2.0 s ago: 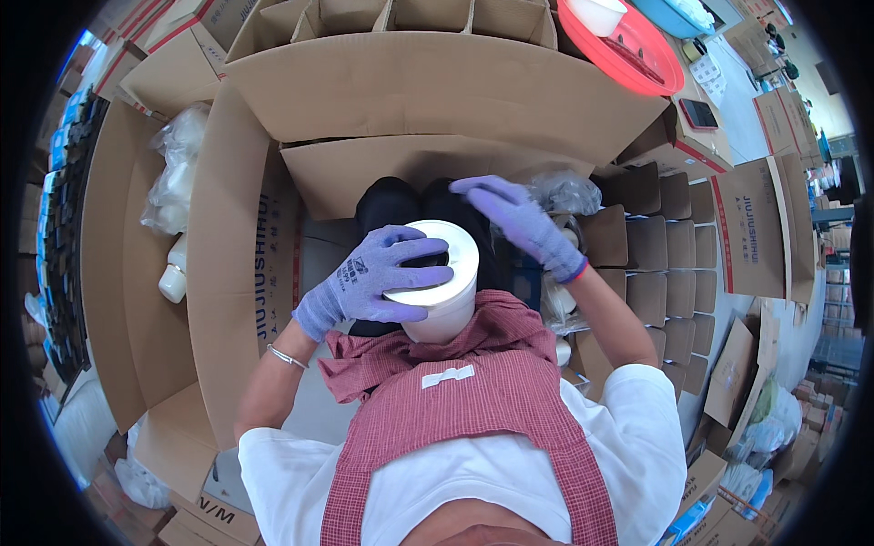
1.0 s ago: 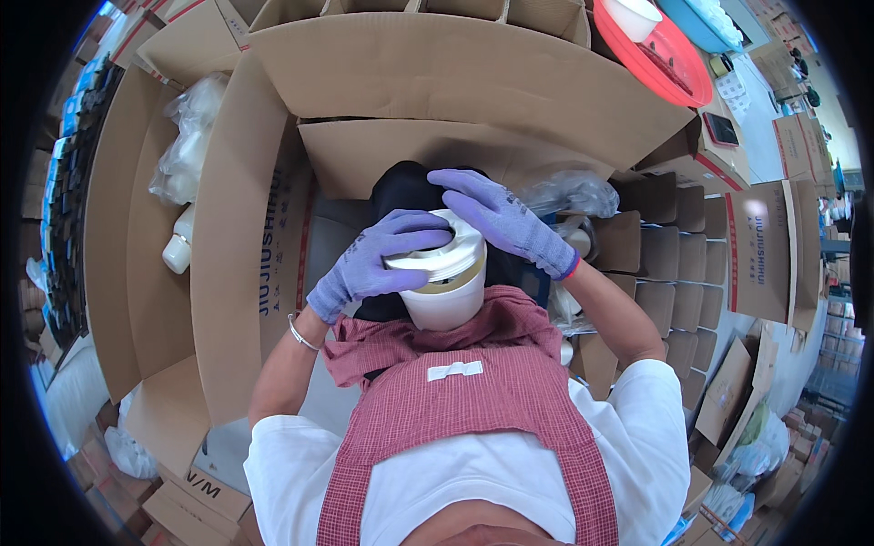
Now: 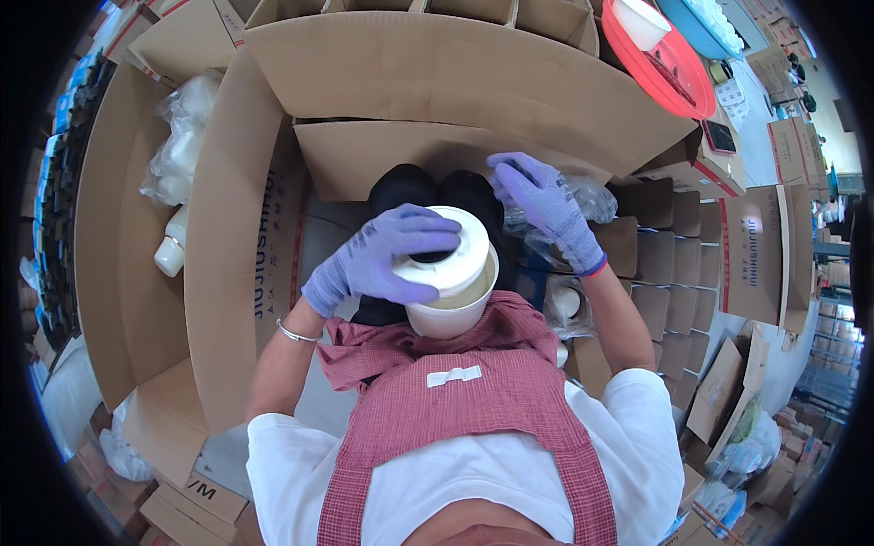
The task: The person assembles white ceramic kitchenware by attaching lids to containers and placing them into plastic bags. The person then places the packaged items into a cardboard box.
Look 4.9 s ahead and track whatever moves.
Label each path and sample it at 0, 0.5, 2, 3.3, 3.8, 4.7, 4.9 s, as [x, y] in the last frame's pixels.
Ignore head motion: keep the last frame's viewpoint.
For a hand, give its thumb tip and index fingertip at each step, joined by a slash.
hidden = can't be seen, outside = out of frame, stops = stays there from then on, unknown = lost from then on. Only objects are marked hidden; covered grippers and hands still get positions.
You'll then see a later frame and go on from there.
white thermos jug with handle: [451, 298] [452, 308] [458, 327] [450, 329] [481, 275] [481, 260] [504, 234]
white round base cap with black plug: [440, 250] [448, 278] [510, 324] [504, 328] [544, 259] [543, 232] [555, 224]
left hand: [428, 290]/[453, 237] [454, 310]/[463, 264] [437, 274]/[449, 289] [421, 272]/[437, 281] [428, 240]/[444, 228] [421, 209]/[438, 205] [434, 207]/[453, 188]
right hand: [489, 178]/[483, 174] [437, 258]/[418, 237] [500, 341]/[496, 284] [492, 383]/[482, 298] [526, 241]/[524, 205] [537, 207]/[533, 164] [528, 195]/[525, 164]

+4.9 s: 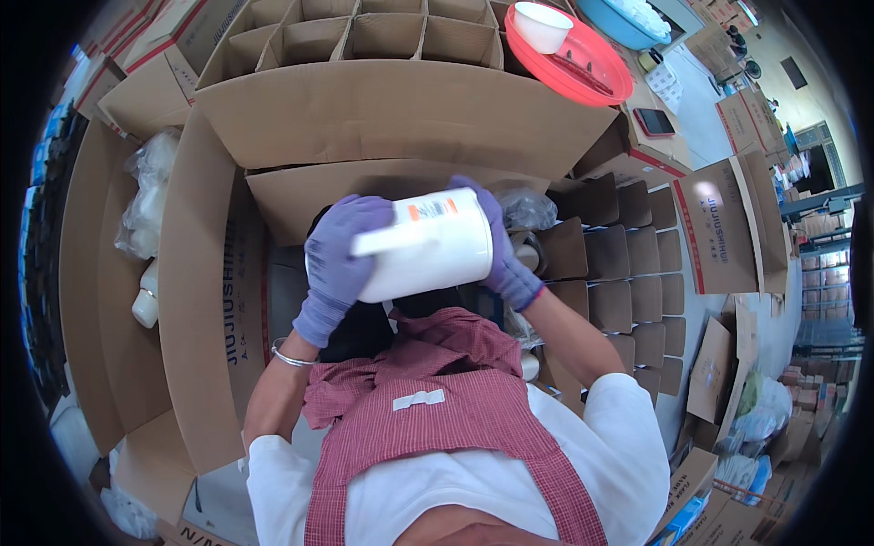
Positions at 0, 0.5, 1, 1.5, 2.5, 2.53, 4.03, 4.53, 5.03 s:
white thermos jug with handle: [421, 246] [413, 222] [406, 221] [332, 74] [336, 115] [338, 114] [332, 273] [343, 223] [342, 267]
white round base cap with black plug: [485, 233] [476, 213] [469, 202] hidden hidden hidden [383, 255] [420, 209] [393, 244]
white cup-shaped lid: [541, 27] [541, 27] [541, 27] [546, 14] [433, 178] [436, 180] hidden [240, 242] [238, 252]
red-handled tool: [580, 72] [580, 72] [580, 72] [580, 72] [580, 72] [580, 72] [409, 259] [449, 218] [457, 262]
left hand: [365, 234]/[380, 214] [345, 205]/[360, 191] [337, 204]/[352, 189] [338, 161]/[318, 126] [322, 186]/[357, 155] [324, 186]/[358, 154] [291, 229]/[305, 231] [301, 218]/[300, 206] [287, 235]/[304, 234]
right hand: [453, 211]/[450, 183] [460, 197]/[457, 160] [447, 188]/[432, 156] [539, 40]/[563, 35] [445, 207]/[464, 155] [446, 207]/[473, 151] [418, 265]/[408, 249] [442, 195]/[432, 203] [448, 248]/[423, 243]

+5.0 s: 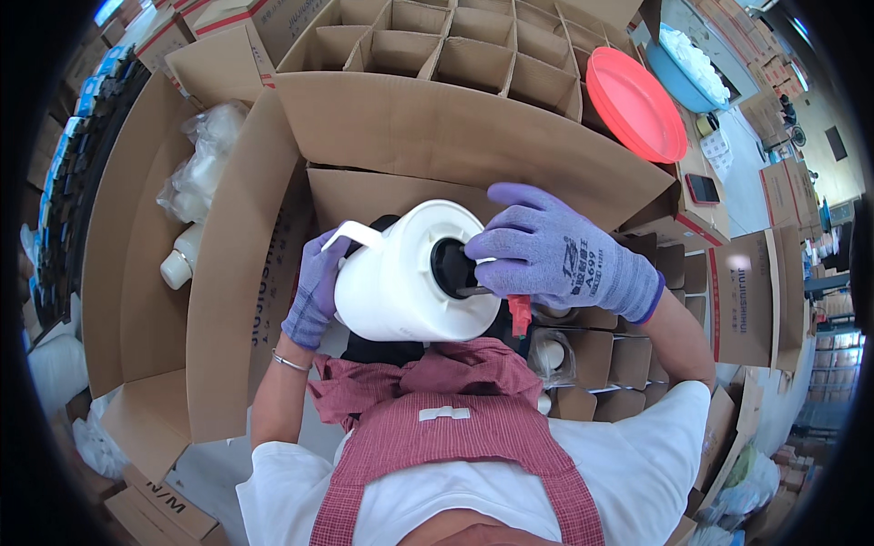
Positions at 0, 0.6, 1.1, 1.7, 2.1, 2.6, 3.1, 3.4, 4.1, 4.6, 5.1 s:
white thermos jug with handle: [400, 280] [406, 239] [439, 315] [439, 315] [439, 315] [439, 315] [439, 315] [439, 315] [440, 304] [616, 324] [607, 499]
white round base cap with black plug: [452, 268] [479, 227] [444, 275] [444, 275] [444, 275] [444, 275] [444, 275] [444, 275] [462, 276] hidden hidden
white cup-shaped lid: [299, 242] [294, 253] hidden hidden hidden hidden hidden hidden [428, 378] [586, 397] [605, 545]
red-handled tool: [516, 300] [510, 211] [665, 121] [640, 126] [640, 126] [640, 126] [640, 126] [640, 126] [640, 126] hidden hidden
clear plastic bag: [203, 153] [203, 153] [203, 153] [157, 113] [366, 122] [422, 199] [414, 241] [422, 297] [437, 287] [608, 286] [594, 503]
left hand: [350, 237]/[365, 238] [337, 226]/[346, 217] [354, 313]/[354, 287] [163, 101]/[176, 91] [344, 97]/[385, 60] [370, 201]/[384, 195] [327, 286]/[358, 280] [324, 384]/[334, 382] [376, 321]/[386, 325] [549, 374]/[563, 366] [508, 428]/[511, 433]
right hand: [510, 286]/[492, 277] [498, 203]/[490, 211] [664, 123]/[669, 125] [449, 128]/[444, 88] [432, 102]/[406, 105] [496, 215]/[500, 206] [497, 307]/[489, 299] [475, 397]/[469, 389] [474, 384]/[472, 360] [583, 397]/[590, 371] outside/[616, 534]

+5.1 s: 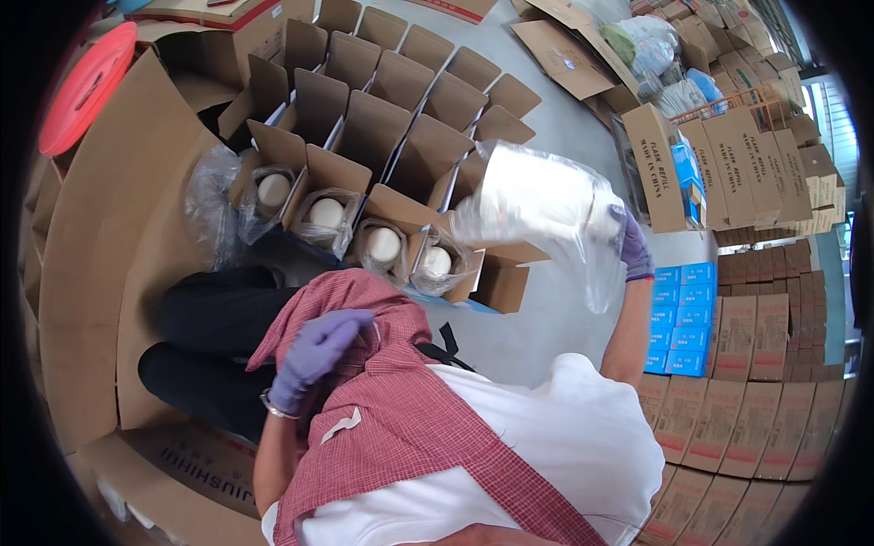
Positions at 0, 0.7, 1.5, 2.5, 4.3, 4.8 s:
white thermos jug with handle: [544, 198] [505, 270] [475, 273] hidden hidden hidden
white cup-shaped lid: [609, 218] [529, 261] hidden hidden hidden hidden
clear plastic bag: [546, 212] [527, 286] hidden hidden hidden hidden
white thermos jug with handle: hidden hidden hidden [205, 512] [218, 380] [231, 381]
left hand: [354, 326]/[369, 318] [312, 318]/[337, 308] [283, 362]/[299, 342] [225, 522]/[217, 536] [163, 386]/[164, 355] [180, 454]/[171, 428]
right hand: [617, 210]/[602, 200] [531, 280]/[531, 240] [472, 245]/[471, 249] [392, 207]/[384, 201] [212, 397]/[196, 398] [202, 305]/[180, 296]

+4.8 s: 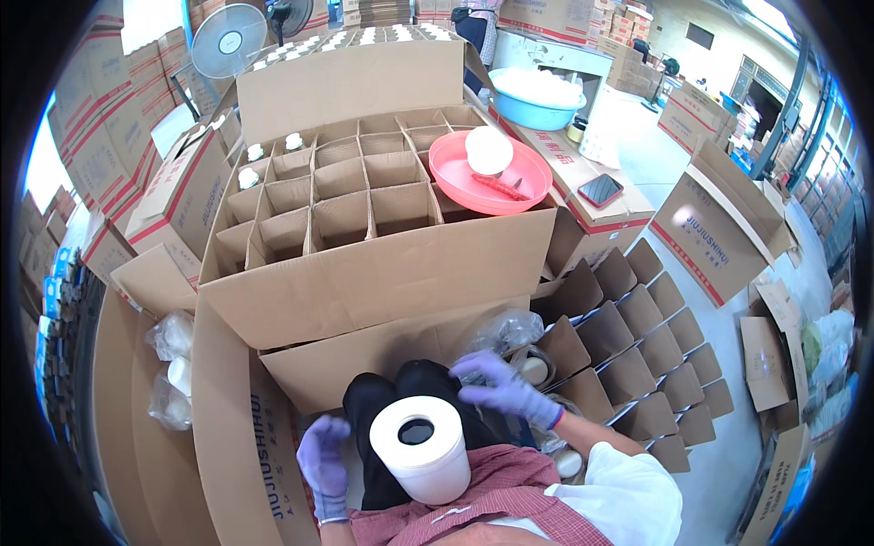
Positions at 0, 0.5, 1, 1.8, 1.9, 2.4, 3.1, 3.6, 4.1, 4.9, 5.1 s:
white thermos jug with handle: [425, 456] [435, 465] [424, 442] [424, 442] [424, 442] [424, 442] [424, 442] [397, 464] [356, 444] [361, 399] [418, 443]
white round base cap with black plug: [415, 431] [411, 442] [352, 382] [376, 175] [384, 172] [392, 166] stops
silver glass flask liner: [247, 179] [247, 179] [247, 179] [247, 179] [247, 179] [252, 182] [337, 316] [338, 438] [360, 431] [392, 418] [403, 413]
left hand: [316, 436]/[332, 419] [420, 492]/[419, 415] [323, 393]/[343, 367] [263, 237]/[251, 215] [261, 231]/[248, 219] [270, 236]/[252, 223] [292, 293]/[328, 281] [348, 454]/[318, 419] [356, 466]/[347, 433] [344, 405]/[339, 381] [410, 421]/[398, 411]
right hand: [462, 402]/[451, 379] [414, 402]/[401, 400] [340, 369]/[332, 330] [356, 170]/[383, 156] [330, 161]/[348, 139] [247, 176]/[250, 154] [378, 366]/[357, 367] [483, 469]/[469, 436] [376, 463]/[321, 384] [436, 430]/[428, 372] [415, 293]/[401, 269]

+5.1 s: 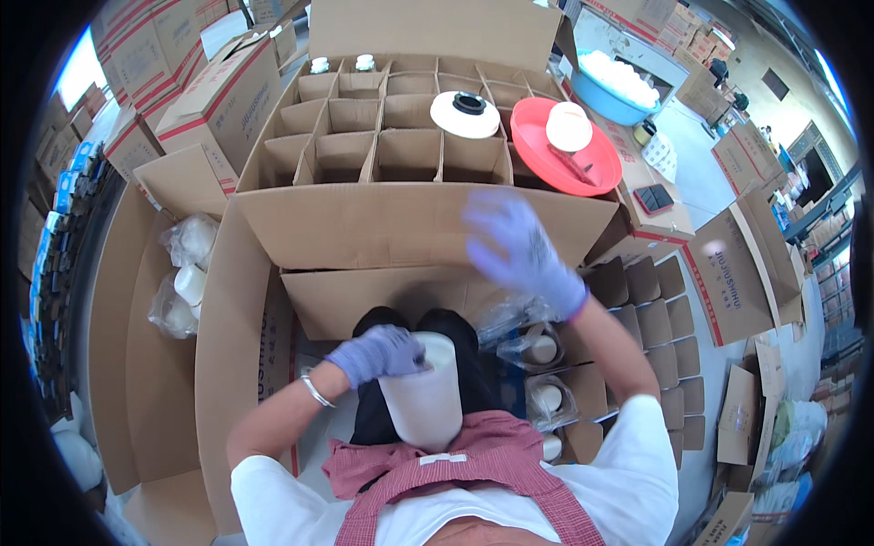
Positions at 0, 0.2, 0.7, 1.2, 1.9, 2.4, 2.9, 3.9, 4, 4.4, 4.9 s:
white thermos jug with handle: [423, 393] [434, 395] [438, 406] [438, 406] [433, 414] [469, 416] [465, 384] [467, 349] [469, 347] [442, 331] [372, 198]
white round base cap with black plug: [466, 112] [490, 113] [435, 240] [441, 277] [427, 369] [505, 388] [523, 377] [517, 328] [517, 326] [486, 299] hidden
silver glass flask liner: [426, 363] [435, 364] [434, 380] [434, 380] hidden hidden hidden hidden hidden hidden hidden
left hand: [426, 370]/[414, 357] [439, 373]/[432, 352] [442, 287]/[440, 233] [440, 323]/[446, 278] [417, 396]/[432, 365] [425, 392]/[420, 376] [448, 405]/[466, 387] [409, 331]/[423, 317] [409, 328]/[422, 314] [376, 303]/[389, 300] [334, 264]/[361, 229]
right hand: [477, 247]/[472, 220] [482, 116]/[468, 92] [446, 227]/[422, 219] [448, 282]/[434, 250] [417, 338]/[410, 326] [498, 396]/[508, 375] [514, 332]/[480, 343] [505, 331]/[489, 285] [509, 324]/[492, 283] [477, 345]/[458, 290] [593, 123]/[602, 94]

